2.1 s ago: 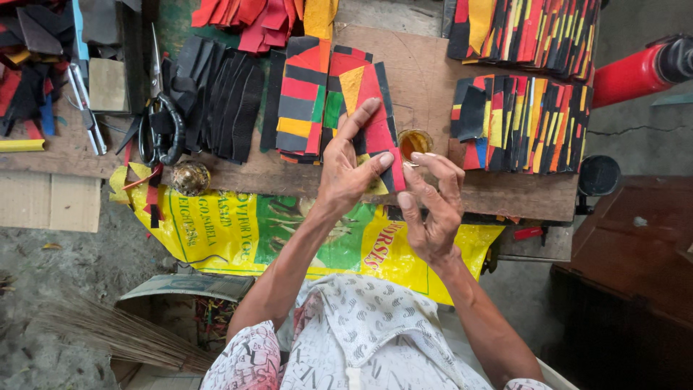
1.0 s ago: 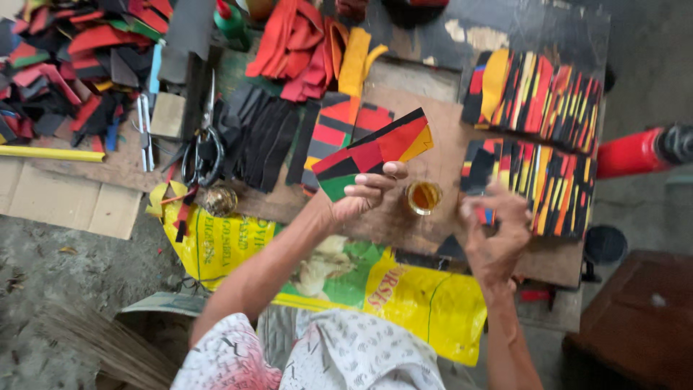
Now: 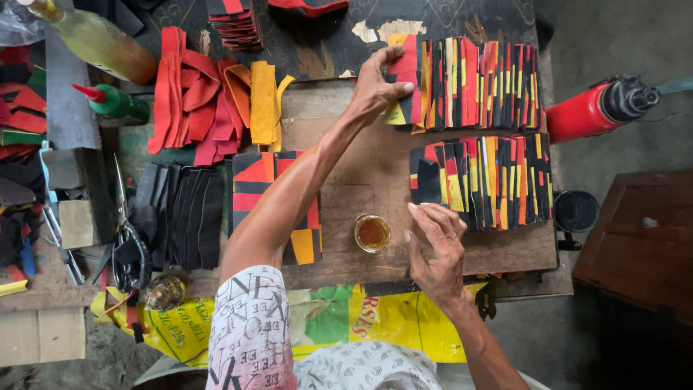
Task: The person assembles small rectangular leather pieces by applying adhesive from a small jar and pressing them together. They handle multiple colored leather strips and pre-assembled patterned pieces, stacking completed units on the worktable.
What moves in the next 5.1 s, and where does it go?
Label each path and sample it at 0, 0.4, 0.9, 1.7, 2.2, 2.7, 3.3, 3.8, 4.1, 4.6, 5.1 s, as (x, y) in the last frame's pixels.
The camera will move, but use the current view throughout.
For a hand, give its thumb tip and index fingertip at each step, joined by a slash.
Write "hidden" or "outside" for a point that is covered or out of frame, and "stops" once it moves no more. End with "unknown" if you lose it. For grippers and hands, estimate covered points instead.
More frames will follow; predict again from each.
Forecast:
red, yellow and black patchwork leather piece: (404, 80) (406, 81) (406, 77) (391, 94) stops
orange leather strip: (238, 89) (238, 89) (238, 89) (238, 89) (238, 89) (241, 83) (260, 175) (353, 263) (356, 263) (364, 296) (334, 288)
left hand: (412, 88)/(403, 50) (414, 91)/(404, 55) (410, 93)/(405, 78) (269, 118)/(247, 103) (189, 64)/(183, 59) (235, 89)/(227, 87) (253, 191)/(242, 172) (340, 282)/(334, 257) (338, 302)/(330, 293) (354, 296)/(357, 294) (327, 286)/(324, 271)
right hand: (406, 233)/(411, 207) (406, 229)/(411, 202) (403, 235)/(402, 214) (390, 249)/(370, 247) (390, 247)/(373, 244) (393, 250)/(372, 248) (396, 248)/(382, 250) (372, 262)/(415, 213) (392, 266)/(423, 209) (366, 281)/(359, 221) (400, 251)/(371, 238)

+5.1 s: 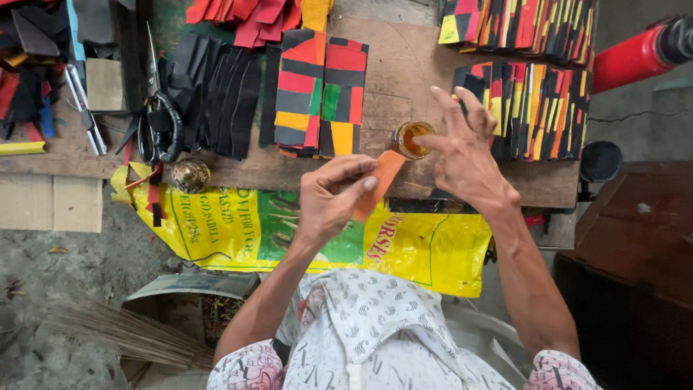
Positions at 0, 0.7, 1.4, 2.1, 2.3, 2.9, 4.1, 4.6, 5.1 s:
orange leather strip: (378, 184) (380, 195) (395, 202) (395, 201) (394, 194) (385, 184) (384, 158) (376, 145) (370, 133)
left hand: (370, 183)/(371, 166) (376, 183)/(386, 162) (393, 183)/(394, 145) (395, 182)/(396, 145) (393, 176)/(389, 138) (384, 167)/(379, 137) (390, 174)/(377, 112) (386, 163)/(367, 100) (383, 156)/(351, 88)
right hand: (445, 166)/(419, 148) (445, 160)/(425, 156) (416, 172)/(421, 140) (418, 180)/(416, 144) (413, 190)/(409, 160) (422, 170)/(421, 155) (408, 187)/(404, 162) (407, 195)/(401, 164) (396, 197)/(399, 169)

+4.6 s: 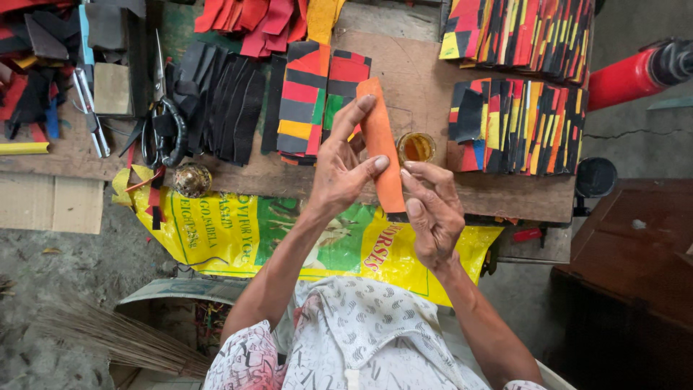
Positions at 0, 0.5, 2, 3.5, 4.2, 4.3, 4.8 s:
orange leather strip: (381, 146) (375, 135) (370, 129) (390, 179) (389, 180) stops
left hand: (390, 165)/(372, 102) (387, 157)/(357, 90) (390, 157)/(350, 81) (394, 167)/(395, 129) (394, 171)/(397, 132) (391, 169)/(392, 129) (389, 171)/(389, 134)
right hand: (411, 196)/(405, 165) (400, 198)/(403, 170) (407, 196)/(402, 163) (424, 181)/(410, 157) (425, 178)/(409, 165) (439, 176)/(419, 178) (424, 171)/(418, 163)

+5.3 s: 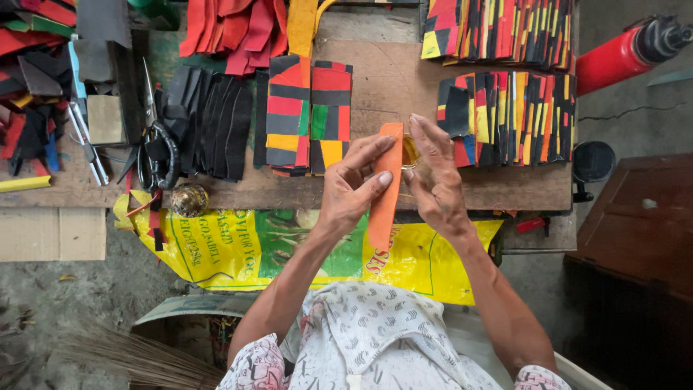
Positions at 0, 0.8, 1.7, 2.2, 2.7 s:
orange leather strip: (386, 186) (433, 2) (458, 15) stops
left hand: (390, 176)/(389, 139) outside outside (460, 12)/outside (444, 51)/outside
right hand: (409, 174)/(411, 125) (508, 97)/(531, 53) (484, 51)/outside (482, 56)/outside (514, 77)/(539, 27)

